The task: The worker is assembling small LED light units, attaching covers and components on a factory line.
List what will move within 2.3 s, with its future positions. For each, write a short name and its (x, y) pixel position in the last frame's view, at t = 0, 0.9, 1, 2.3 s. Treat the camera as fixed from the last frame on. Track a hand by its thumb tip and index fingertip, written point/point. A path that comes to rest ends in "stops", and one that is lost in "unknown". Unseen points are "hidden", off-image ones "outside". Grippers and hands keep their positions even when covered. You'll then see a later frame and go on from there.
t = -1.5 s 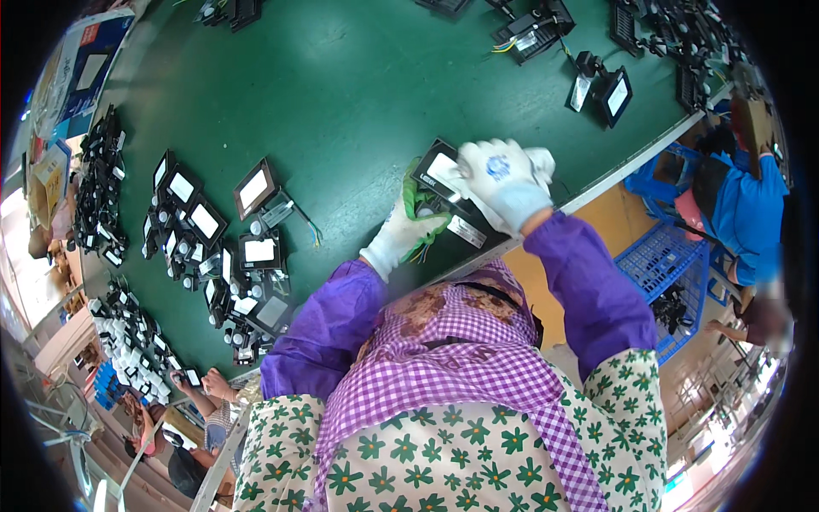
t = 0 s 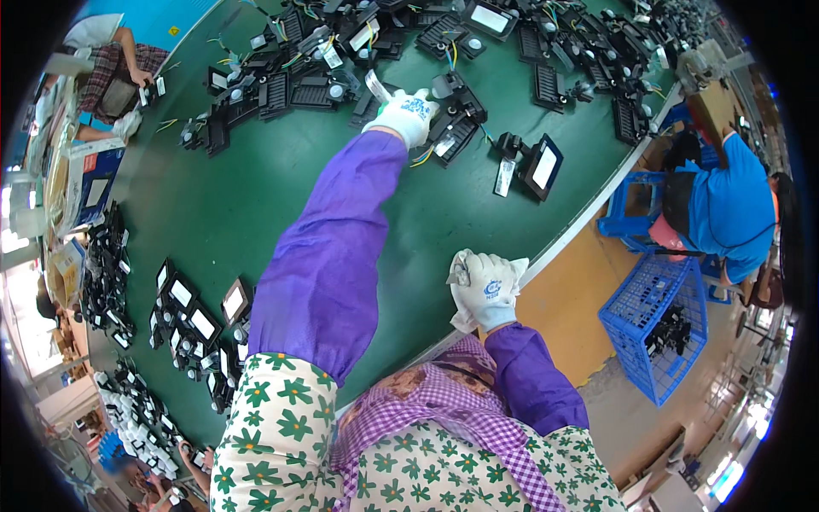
black LED floodlight with sensor: (450, 136) (386, 260) (386, 261) (331, 279)
black LED floodlight with yellow wire: (462, 102) (419, 251) (420, 251) (417, 205)
white wiping cloth: (466, 292) (451, 273) (453, 272) (460, 242)
left hand: (418, 129)/(431, 113) (433, 319)/(436, 293) (430, 316)/(435, 290) (267, 308)/(292, 288)
right hand: (464, 273)/(470, 264) (445, 237)/(453, 231) (448, 236)/(456, 229) (395, 248)/(401, 237)

